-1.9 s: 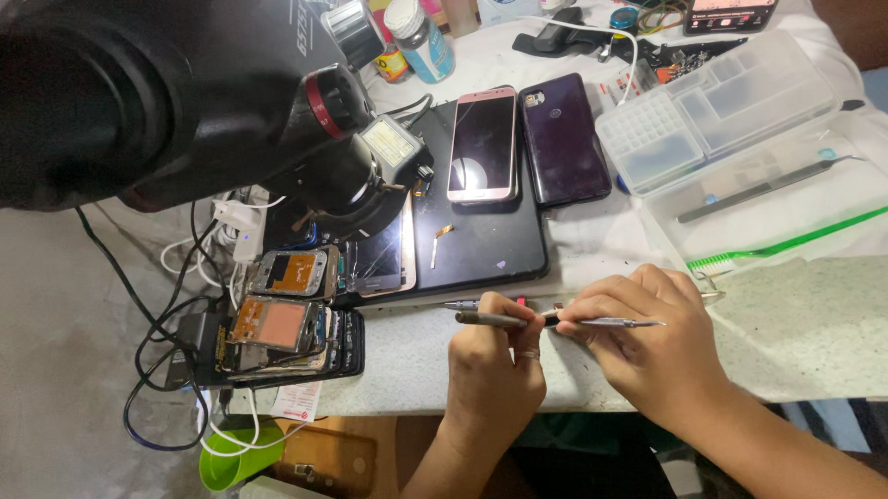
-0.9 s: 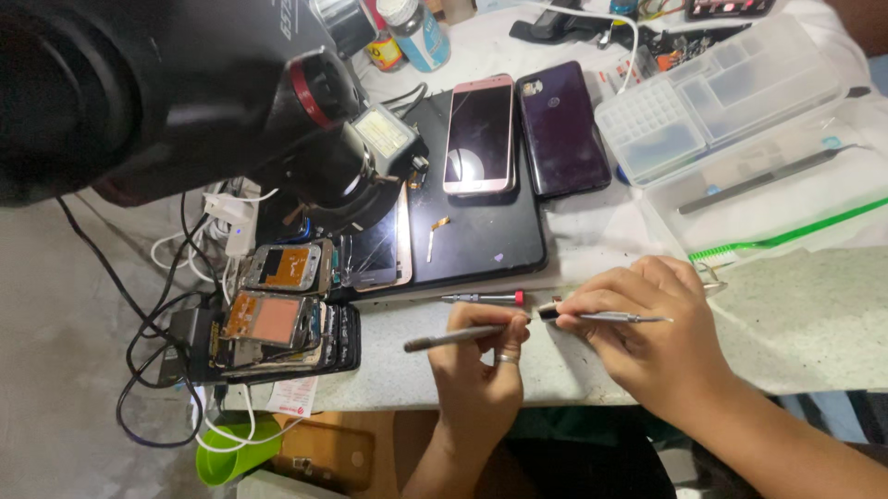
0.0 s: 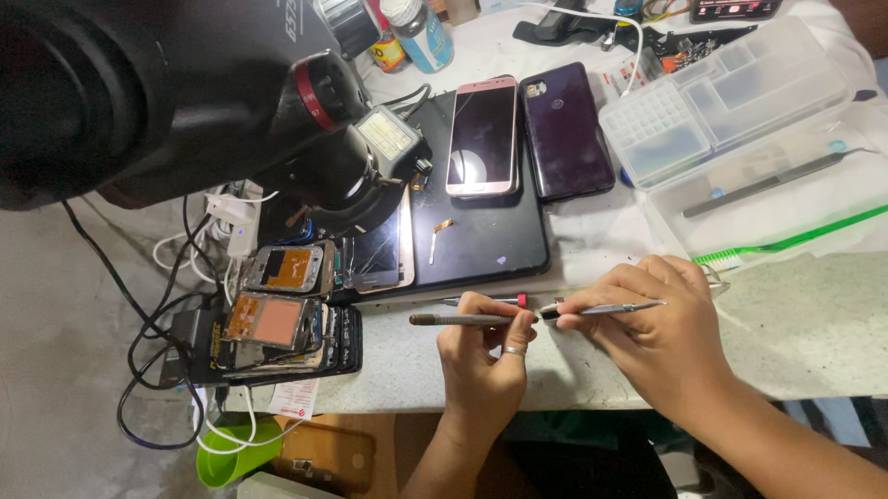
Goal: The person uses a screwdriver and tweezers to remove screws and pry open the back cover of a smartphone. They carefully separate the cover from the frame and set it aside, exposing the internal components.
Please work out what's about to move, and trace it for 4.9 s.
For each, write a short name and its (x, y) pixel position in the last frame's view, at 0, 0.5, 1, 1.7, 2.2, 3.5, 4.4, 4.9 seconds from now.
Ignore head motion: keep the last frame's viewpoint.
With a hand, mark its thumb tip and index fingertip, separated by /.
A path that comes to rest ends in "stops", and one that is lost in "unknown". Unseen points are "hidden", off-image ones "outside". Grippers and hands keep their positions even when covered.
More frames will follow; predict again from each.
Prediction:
gold smartphone: (623, 301) (622, 299) (629, 325) (621, 300) (626, 300) (631, 302) stops
grey metal precision knife: (473, 319) (468, 312) (480, 309) (488, 360) (469, 332) (489, 315) (490, 322) (521, 322)
slim silver pry tool: (606, 309) (612, 303) (638, 284) (663, 287) (627, 317) (613, 313) stops
left hand: (530, 311)/(516, 316) (526, 308)/(514, 308) (531, 308)/(521, 309) (543, 339)/(530, 332) (522, 321)/(509, 317) (541, 308)/(527, 309) (542, 309)/(528, 312) (547, 309)/(539, 314)
right hand: (562, 323)/(568, 311) (565, 320)/(570, 305) (598, 290)/(592, 287) (607, 314)/(602, 301) (590, 320)/(579, 306) (578, 315)/(583, 307) stops

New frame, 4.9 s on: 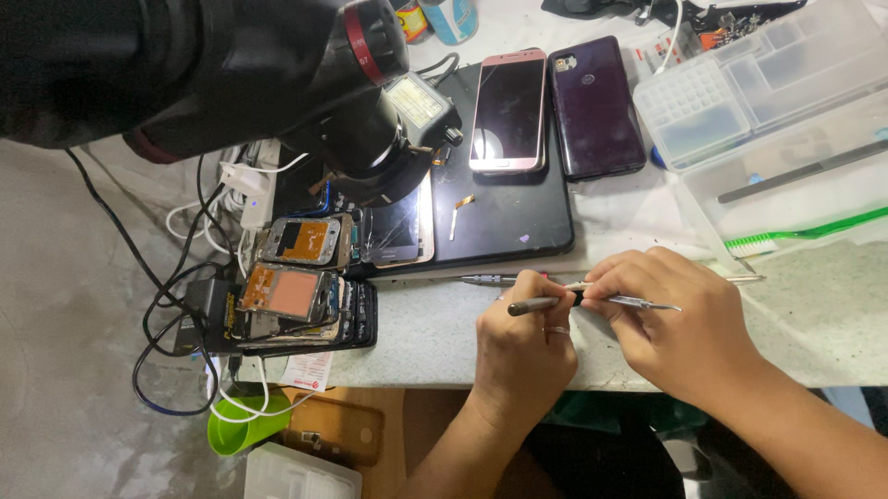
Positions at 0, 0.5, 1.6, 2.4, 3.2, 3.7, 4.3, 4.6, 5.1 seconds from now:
grey metal precision knife: (538, 304) (504, 307) (498, 316) (490, 322) (490, 324) (493, 311) (495, 303) (489, 312) (489, 315)
left hand: (565, 292)/(557, 296) (552, 295)/(545, 298) (547, 302)/(543, 299) (535, 308)/(529, 305) (538, 309)/(532, 304) (541, 298)/(537, 296) (542, 293)/(536, 297) (540, 303)/(537, 295) (546, 304)/(540, 295)

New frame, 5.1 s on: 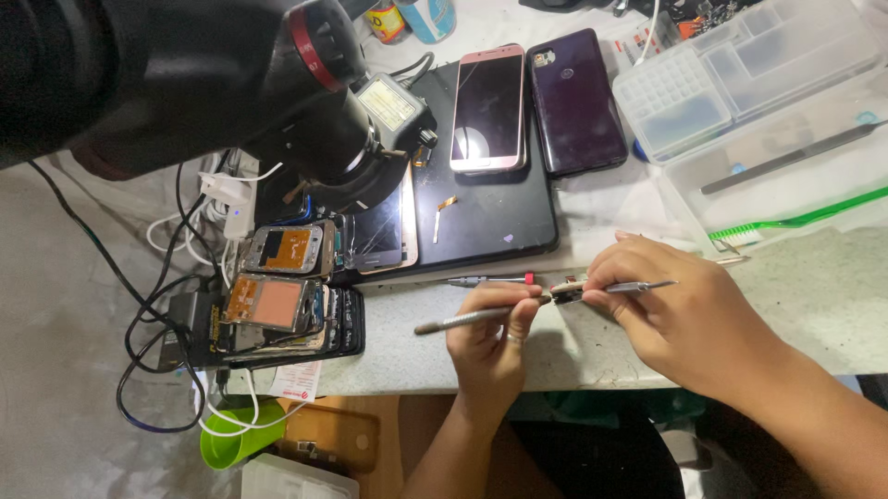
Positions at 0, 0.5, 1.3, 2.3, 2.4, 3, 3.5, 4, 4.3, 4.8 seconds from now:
gold smartphone: (638, 281) (638, 280) (635, 275) (641, 268) (638, 267) (642, 287) (625, 292) (619, 286) (613, 277) (611, 276)
grey metal precision knife: (479, 316) (493, 323) (507, 310) (515, 288) (513, 289) (524, 351) (503, 365) (486, 345) (476, 325) (498, 309)
slim silver pry tool: (619, 288) (618, 290) (661, 276) (718, 262) (723, 255) (649, 173) (825, 145) (823, 200) stops
left hand: (535, 302)/(529, 294) (558, 302)/(540, 290) (559, 296)/(552, 287) (577, 276)/(566, 267) (574, 277)/(563, 269) (586, 329)/(569, 315) (566, 344)/(550, 330) (547, 326)/(535, 313) (538, 311)/(525, 299) (557, 298)/(547, 285)
right hand: (585, 301)/(596, 286) (585, 303)/(602, 286) (623, 286)/(623, 276) (652, 273)/(653, 262) (658, 267)/(660, 257) (625, 211)/(650, 207) (793, 155)/(789, 144) (639, 317)/(631, 278) (630, 300)/(605, 273) (611, 303)/(585, 280)

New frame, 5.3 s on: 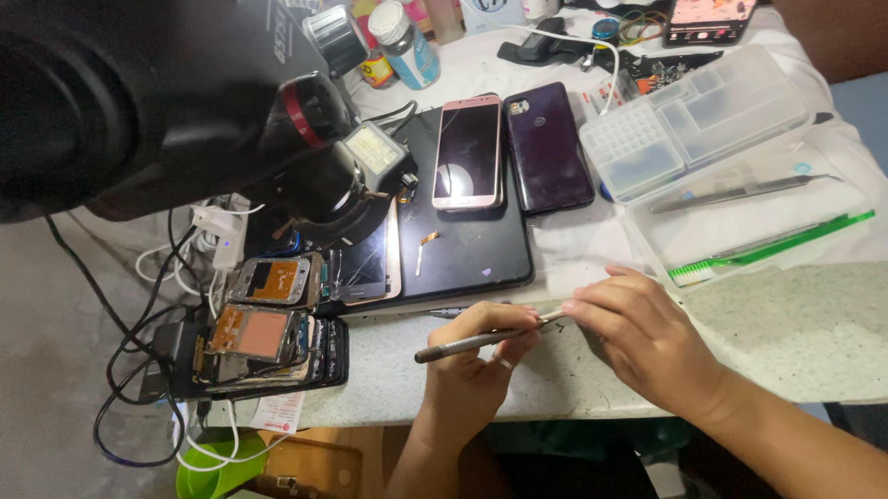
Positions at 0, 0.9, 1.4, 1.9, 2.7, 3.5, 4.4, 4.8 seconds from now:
grey metal precision knife: (480, 340) (464, 339) (458, 335) (461, 329) (467, 326) (470, 320) (495, 326) (498, 316)
left hand: (535, 334)/(529, 319) (533, 331)/(522, 325) (526, 331)/(513, 324) (525, 324)/(514, 317) (532, 325)/(521, 319) (523, 315)/(527, 309) (537, 319)/(545, 318) (555, 312)/(551, 307)

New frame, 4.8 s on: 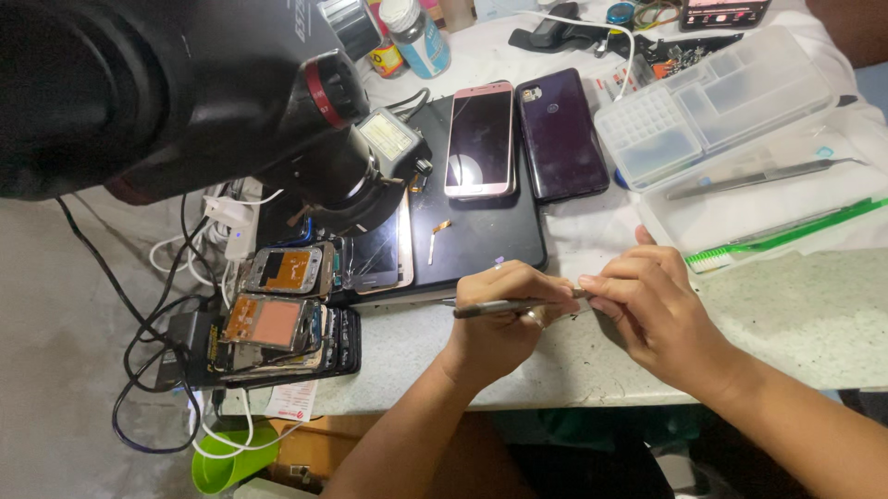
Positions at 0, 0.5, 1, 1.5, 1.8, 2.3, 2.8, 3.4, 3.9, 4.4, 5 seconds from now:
gold smartphone: (580, 291) (567, 295) (566, 297) (562, 299) (562, 300) (564, 300) stops
grey metal precision knife: (511, 305) (491, 318) (500, 315) (508, 311) (502, 320) (500, 317) (499, 317) (501, 317) (508, 324) (512, 344) (497, 350)
left hand: (568, 301)/(565, 296) (542, 311)/(546, 307) (553, 319)/(538, 294) (562, 315)/(538, 300) (559, 313)/(548, 306) (558, 310)/(543, 303) (556, 310)/(541, 305) (561, 310)/(541, 308) (567, 327)/(559, 308) (551, 332)/(556, 324) (563, 324)/(547, 325)

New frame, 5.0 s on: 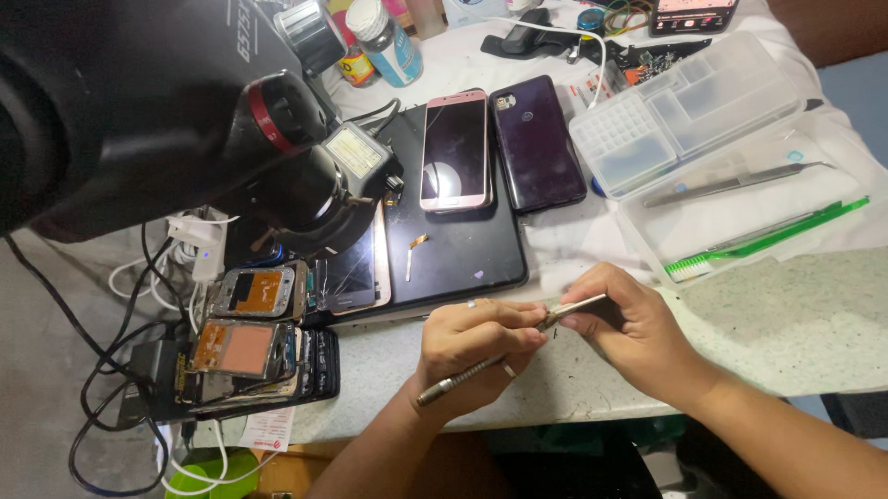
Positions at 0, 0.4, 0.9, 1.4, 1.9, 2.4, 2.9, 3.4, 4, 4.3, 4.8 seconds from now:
grey metal precision knife: (480, 366) (489, 362) (522, 340) (499, 340) (517, 380) (501, 337) (518, 352) (518, 365) (523, 337) (518, 326) (522, 347)
left hand: (547, 336)/(530, 338) (545, 334)/(542, 336) (556, 328)/(561, 325) (561, 327)/(552, 324) (559, 342)/(559, 346) (562, 323)/(538, 328) (556, 333)/(561, 334) (557, 335)/(557, 343) (563, 318)/(566, 322) (554, 318)/(559, 319) (543, 329)/(558, 331)

